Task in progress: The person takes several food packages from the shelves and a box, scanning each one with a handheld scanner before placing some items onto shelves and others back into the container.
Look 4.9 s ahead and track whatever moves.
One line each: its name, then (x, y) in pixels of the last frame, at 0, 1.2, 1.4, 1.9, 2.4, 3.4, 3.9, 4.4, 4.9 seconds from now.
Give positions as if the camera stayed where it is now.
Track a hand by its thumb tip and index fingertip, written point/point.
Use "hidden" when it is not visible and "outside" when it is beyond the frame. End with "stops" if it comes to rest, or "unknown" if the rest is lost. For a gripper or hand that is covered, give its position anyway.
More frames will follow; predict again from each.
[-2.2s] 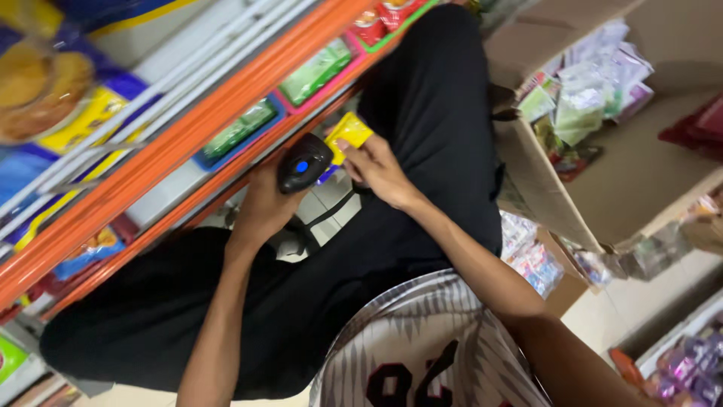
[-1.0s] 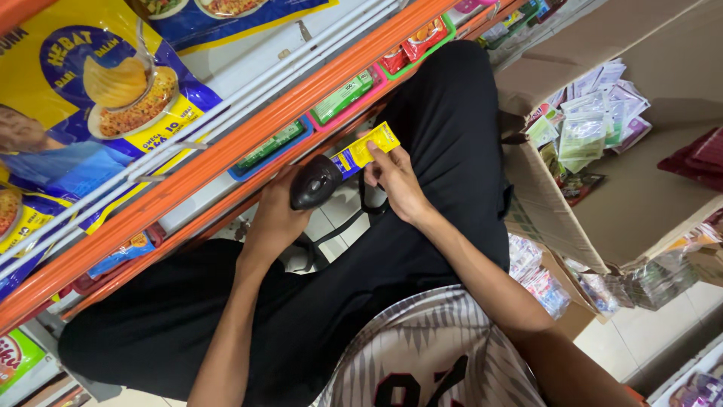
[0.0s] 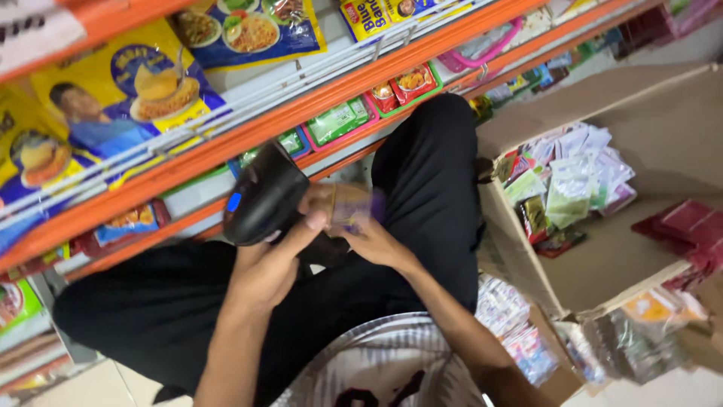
black handheld barcode scanner: (262, 198) (420, 290) (403, 287) (336, 277) (232, 239) (308, 114) (306, 193) (274, 324) (218, 238)
yellow Blue Band sachet strip: (352, 208) (519, 278) (472, 281) (451, 237) (372, 225) outside outside stops
left hand: (320, 224)/(307, 197) (434, 305)/(437, 296) (397, 280)/(409, 267) (413, 270)/(396, 258) (346, 208)/(324, 191) (364, 129)/(359, 103) (353, 201)/(349, 176) (324, 316)/(317, 294) (270, 245)/(260, 226)
right hand: (329, 231)/(321, 217) (560, 356)/(538, 327) (485, 359)/(472, 326) (467, 273)/(519, 212) (406, 268)/(396, 241) outside (364, 130)/(345, 67) outside outside

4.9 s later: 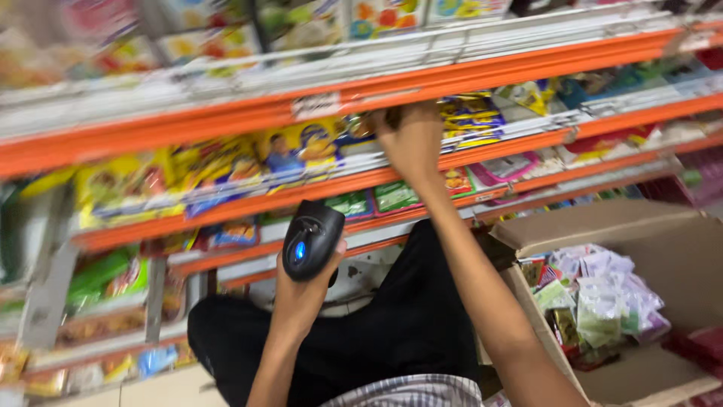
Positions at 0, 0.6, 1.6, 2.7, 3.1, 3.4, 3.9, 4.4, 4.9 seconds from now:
black handheld barcode scanner: (311, 240) (420, 300) outside outside outside outside outside hidden hidden
left hand: (343, 252)/(337, 241) (445, 348)/(431, 331) outside outside outside/(380, 396) outside outside unknown
right hand: (377, 111)/(388, 105) (444, 231)/(456, 208) outside outside outside outside outside unknown

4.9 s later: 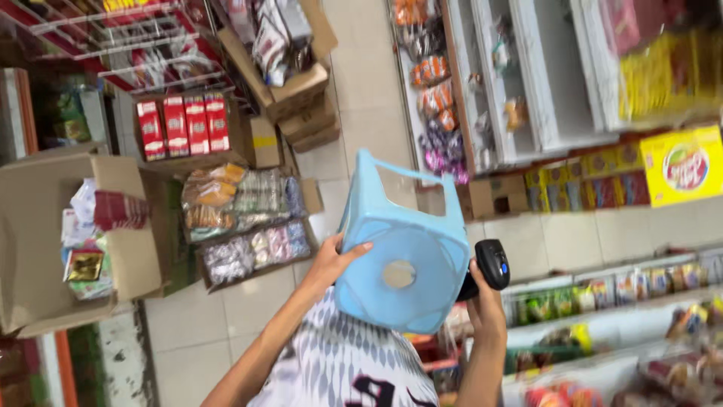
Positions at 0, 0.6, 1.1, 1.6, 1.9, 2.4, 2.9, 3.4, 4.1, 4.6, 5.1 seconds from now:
black handheld barcode scanner: (490, 265) (560, 124) outside outside outside outside outside outside outside outside outside
light blue plastic stool: (400, 254) (466, 116) outside outside outside outside outside outside outside stops
left hand: (369, 251)/(361, 245) (451, 105)/(430, 107) outside outside outside outside outside outside outside outside (277, 36)/(271, 44)
right hand: (475, 269)/(474, 263) (534, 128)/(535, 121) outside outside outside outside outside outside outside outside outside

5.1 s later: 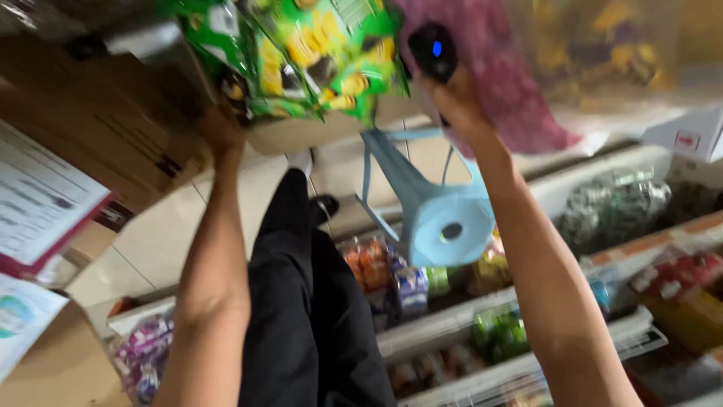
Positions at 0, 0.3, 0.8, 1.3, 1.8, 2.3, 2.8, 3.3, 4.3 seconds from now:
black handheld barcode scanner: (433, 52) (454, 54) (430, 57) (708, 240) outside outside outside outside hidden
cardboard box of green chip bags: (305, 68) (288, 81) (276, 57) stops
left hand: (230, 101)/(211, 89) (204, 126)/(194, 115) (273, 165)/(228, 154) outside unknown
right hand: (415, 81)/(419, 77) (434, 76)/(440, 78) (413, 83)/(424, 71) (722, 208)/(698, 191) outside outside outside outside unknown

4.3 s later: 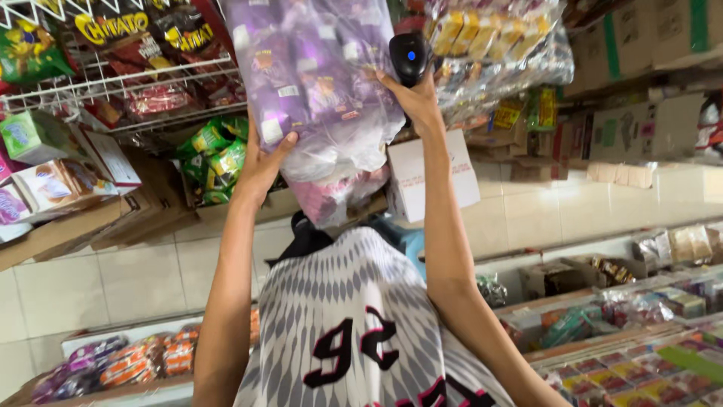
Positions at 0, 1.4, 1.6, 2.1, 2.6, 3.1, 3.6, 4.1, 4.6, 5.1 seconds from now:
black handheld barcode scanner: (409, 58) (484, 291) (504, 307) (539, 258) (483, 235) (450, 161) (356, 140) (379, 176) (367, 224) (372, 202)
plastic bag of purple packets: (316, 79) (393, 209) (443, 218) (485, 188) (456, 174) stops
plastic bag of yellow packets: (343, 153) (343, 153) (343, 153) (343, 153) (343, 153) (325, 95) (331, 110) (333, 126) (320, 159) (304, 154)
left hand: (296, 137)/(259, 102) (369, 185)/(356, 203) (440, 179)/(421, 188) (489, 149)/(476, 150) (415, 160)/(406, 162) (296, 103)/(277, 99) (283, 107)/(281, 120) (297, 134)/(293, 143) (276, 85)/(271, 78) (255, 106)/(256, 103)
right hand: (379, 79)/(395, 65) (456, 287)/(461, 285) (475, 294)/(484, 295) (518, 250)/(520, 256) (470, 231)/(471, 234) (433, 163)/(435, 166) (335, 141)/(342, 145) (358, 180)/(361, 182) (352, 232)/(356, 239) (351, 200)/(357, 205)

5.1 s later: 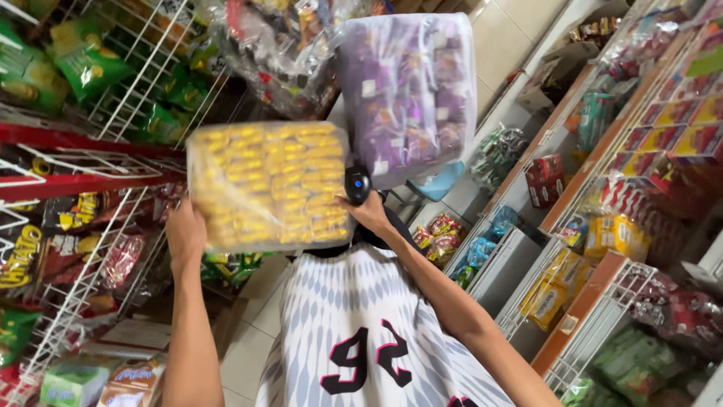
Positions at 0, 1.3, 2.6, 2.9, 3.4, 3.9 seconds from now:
black handheld barcode scanner: (357, 184) (585, 62) (341, 194) (340, 170) (356, 177) (357, 198)
plastic bag of yellow packets: (269, 187) (449, 86) (429, 93) stops
plastic bag of pink packets: (308, 204) (308, 204) (271, 167) (287, 167) (293, 167) (285, 167)
left hand: (195, 206)/(193, 201) (333, 60)/(328, 60) (285, 188)/(288, 185) (247, 158)/(234, 153) (227, 155)/(229, 158) (209, 155)/(212, 161)
right hand: (340, 200)/(348, 197) (546, 85)/(577, 57) (334, 207)/(333, 204) (323, 173)/(332, 176) (343, 183)/(351, 178) (343, 206)/(347, 203)

